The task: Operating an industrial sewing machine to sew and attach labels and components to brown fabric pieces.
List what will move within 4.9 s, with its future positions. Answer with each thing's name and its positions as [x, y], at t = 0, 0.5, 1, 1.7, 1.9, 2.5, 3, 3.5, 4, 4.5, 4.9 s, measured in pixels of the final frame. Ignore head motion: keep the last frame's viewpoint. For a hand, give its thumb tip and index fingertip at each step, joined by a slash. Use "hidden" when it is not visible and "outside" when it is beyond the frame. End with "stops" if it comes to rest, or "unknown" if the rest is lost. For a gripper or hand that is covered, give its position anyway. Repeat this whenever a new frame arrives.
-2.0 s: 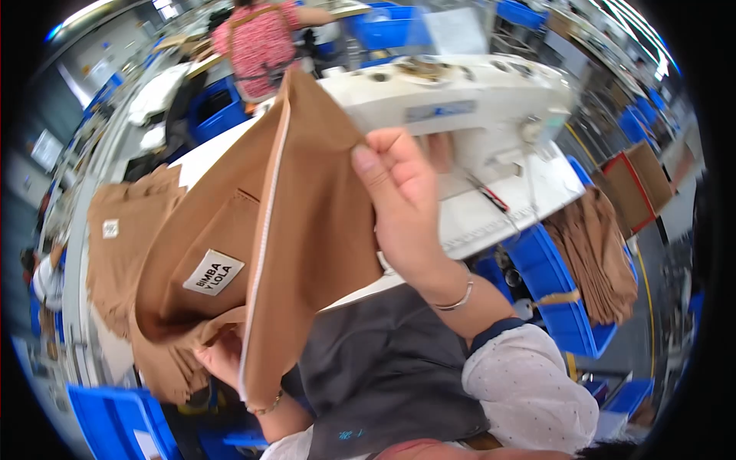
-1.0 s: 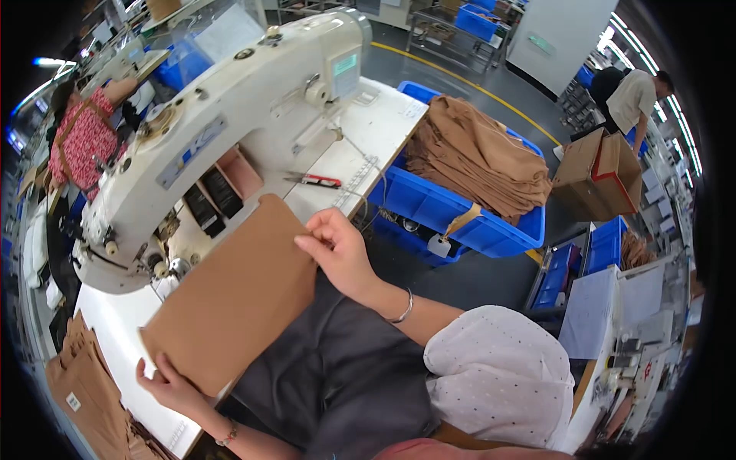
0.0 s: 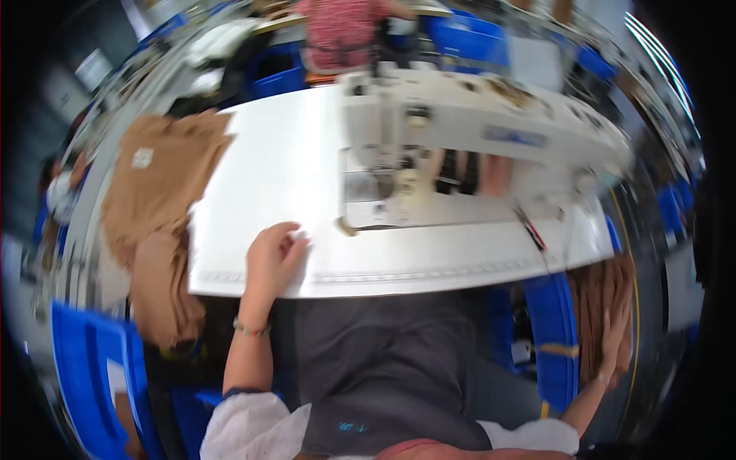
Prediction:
brown fabric panel with pocket and white logo: [159, 175] [129, 193] [169, 209] [238, 258] [235, 257] [271, 179] [283, 177] hidden hidden hidden hidden
brown fabric panel with white zipper: [159, 290] [159, 290] [159, 290] [140, 309] [141, 306] [279, 266] [288, 258] [300, 263] [297, 248] [296, 243] [295, 243]
left hand: [302, 243]/[296, 230] [157, 210]/[151, 209] [242, 212]/[240, 215] [151, 289]/[150, 296] [129, 268]/[135, 274] [326, 227]/[320, 216] [321, 220]/[296, 210] [334, 230]/[321, 225] [340, 222]/[341, 211] [341, 214]/[341, 218] [341, 219]/[342, 222]
right hand: [609, 311]/[624, 297] [622, 268]/[622, 267] [517, 263]/[514, 247] [344, 279]/[342, 251] [339, 281]/[332, 246] [327, 291]/[322, 258] [318, 324]/[316, 277] [365, 306]/[366, 297] [355, 219]/[352, 229] [355, 228]/[357, 232] [360, 230]/[358, 228]

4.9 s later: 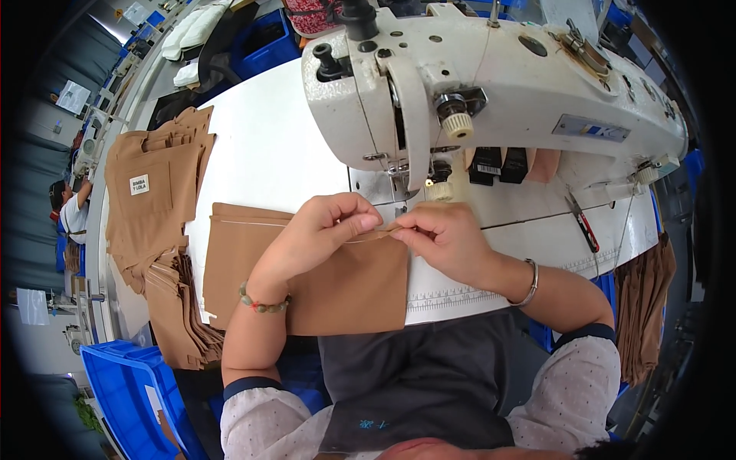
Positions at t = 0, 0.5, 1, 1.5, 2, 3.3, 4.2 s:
brown fabric panel with white zipper: [313, 276] [311, 277] [311, 278] [309, 277] [311, 277] [319, 263] [320, 263]
left hand: [375, 222]/[377, 222] [381, 238]/[374, 232] [378, 247]/[381, 236] [386, 232]/[377, 231] [385, 228]/[383, 226] [384, 179]/[381, 172] [372, 191]/[357, 185]
right hand: [399, 233]/[397, 230] [400, 237]/[397, 232] [396, 238]/[395, 235] [395, 237]/[397, 236] [395, 235]/[399, 236] [417, 224]/[409, 216] [420, 280]/[409, 270]

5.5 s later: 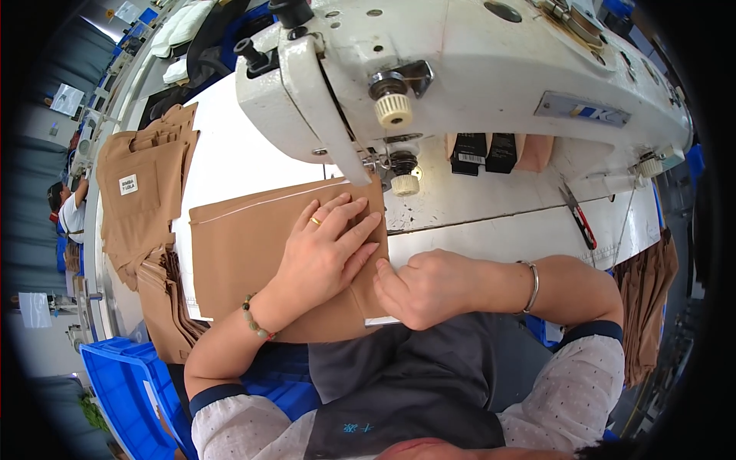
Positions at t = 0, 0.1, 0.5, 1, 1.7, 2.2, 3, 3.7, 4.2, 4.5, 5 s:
brown fabric panel with white zipper: [287, 259] [288, 259] [284, 246] [288, 241] [279, 239] [279, 239] [279, 239] [279, 239] [279, 239] [279, 239] [286, 233]
bunch of black care labels: hidden hidden hidden hidden [391, 232] [370, 258] [366, 211] [371, 205] [368, 207] [371, 231] [358, 343]
left hand: [365, 244]/[375, 218] [368, 246]/[375, 216] [368, 217]/[370, 190] [353, 215]/[355, 192] [395, 230]/[410, 230] [369, 244]/[383, 236] [351, 220]/[355, 191] [355, 212]/[351, 201] [356, 212]/[352, 200] [369, 235]/[363, 225] [367, 350]/[364, 347]
right hand: [402, 294]/[392, 275] [400, 293]/[389, 276] [398, 263]/[391, 247] [419, 241]/[407, 226] [421, 282]/[421, 272] [504, 171]/[504, 164] [388, 225]/[389, 208] [399, 218]/[400, 204] [395, 215]/[396, 207] [392, 242]/[392, 233] [390, 278]/[384, 271]

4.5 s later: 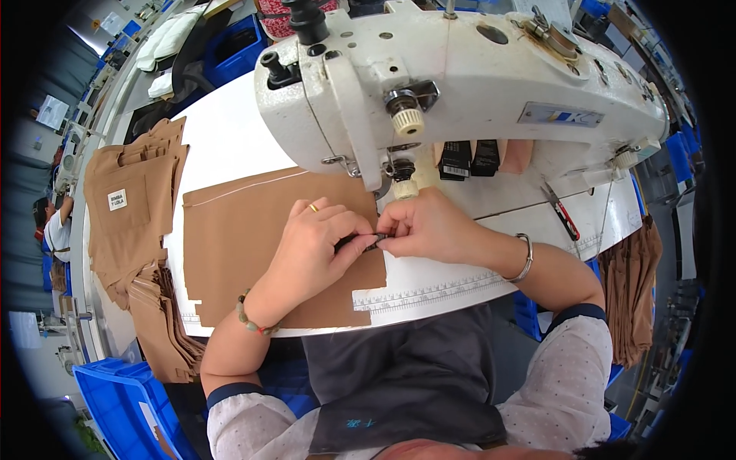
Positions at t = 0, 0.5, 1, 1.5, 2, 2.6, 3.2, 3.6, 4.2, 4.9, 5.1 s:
brown fabric panel with pocket and white logo: hidden hidden [317, 290] [332, 280] [331, 280] [321, 279] [332, 305] [336, 303] [337, 306] [331, 288] [329, 281]
brown fabric panel with white zipper: [276, 250] [281, 245] [255, 231] [254, 228] [254, 229] [261, 235] [274, 234] [275, 230] [275, 230] [273, 218] [270, 212]
bunch of black care labels: [366, 238] [363, 345] [356, 231] [355, 221] [357, 219] [340, 219] hidden hidden hidden hidden hidden
left hand: [365, 241]/[359, 232] [372, 352]/[369, 349] [355, 229]/[352, 228] [354, 214]/[348, 214] [353, 213]/[347, 212] [299, 205]/[280, 192] [320, 264]/[336, 225] [328, 254]/[356, 219] [338, 256]/[366, 219] [345, 235]/[368, 201] [343, 222]/[364, 191]
right hand: [387, 247]/[385, 239] [385, 282]/[380, 276] [381, 261]/[378, 249] [393, 301]/[380, 282] [392, 282]/[387, 269] [392, 240]/[390, 233] [392, 240]/[392, 236] [392, 242]/[391, 237] [397, 240]/[392, 232] [398, 214]/[390, 206] [396, 210]/[392, 206]

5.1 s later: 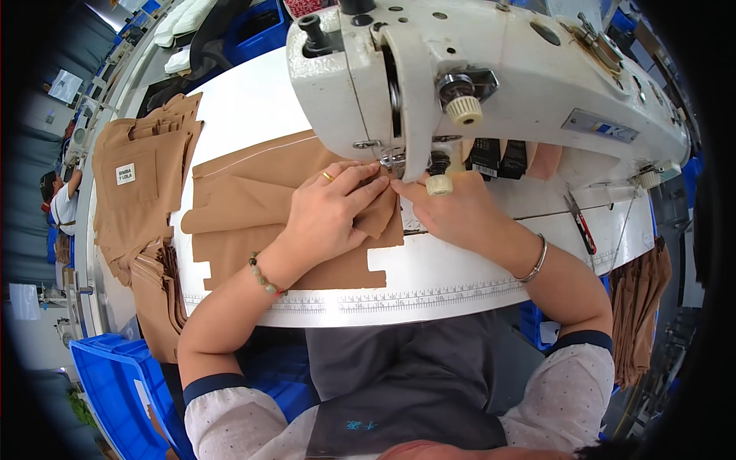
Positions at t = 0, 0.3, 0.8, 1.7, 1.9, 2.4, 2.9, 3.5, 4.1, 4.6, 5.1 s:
brown fabric panel with pocket and white logo: [343, 270] [245, 257] [369, 279] hidden hidden hidden hidden hidden hidden hidden hidden
brown fabric panel with white zipper: [287, 193] [292, 194] [288, 210] [264, 184] [261, 179] [258, 176] [316, 269] [320, 260] stops
left hand: [363, 210]/[388, 180] [360, 240]/[378, 223] [372, 244]/[388, 235] [355, 205]/[380, 193] [353, 189]/[372, 177] [352, 190]/[360, 171] [341, 254]/[335, 219] [375, 212]/[371, 194] [383, 203]/[378, 193] [383, 205]/[375, 177] [386, 201]/[372, 179]
right hand: [418, 203]/[415, 198] [418, 200]/[414, 194] [416, 222]/[395, 213] [411, 205]/[415, 203] [410, 200]/[412, 198] [412, 212]/[410, 210] [396, 265]/[391, 258] [414, 236]/[418, 231] [400, 255]/[396, 245] [405, 266]/[403, 254] [404, 263]/[400, 249]

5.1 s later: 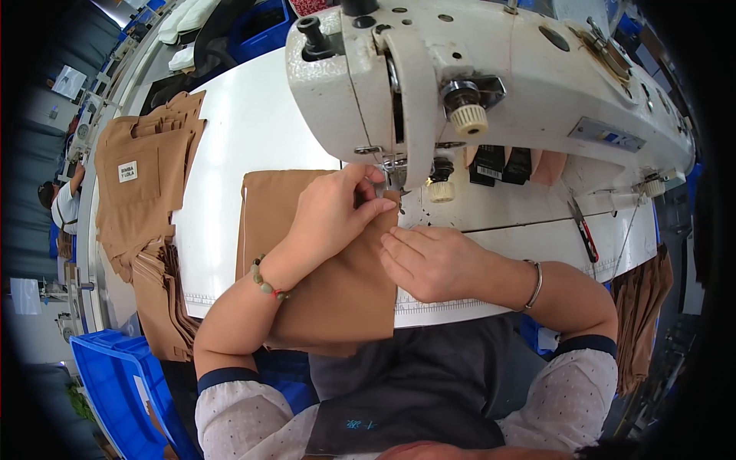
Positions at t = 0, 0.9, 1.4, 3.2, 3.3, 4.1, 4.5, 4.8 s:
brown fabric panel with white zipper: [319, 260] [318, 259] [321, 256] [331, 276] [332, 276] [326, 275] [326, 266] [322, 256]
left hand: [386, 205]/[372, 182] [374, 233]/[392, 201] [377, 219]/[396, 189] [380, 371]/[390, 363] [379, 372]/[389, 363] [255, 330]/[260, 341] [258, 315]/[257, 327] [260, 296]/[256, 306]
right hand: [403, 268]/[399, 254] [404, 252]/[405, 247] [403, 237]/[406, 234] [397, 383]/[395, 386] [396, 385]/[395, 387] [403, 382]/[414, 377] [409, 364]/[415, 358] [407, 342]/[424, 339]

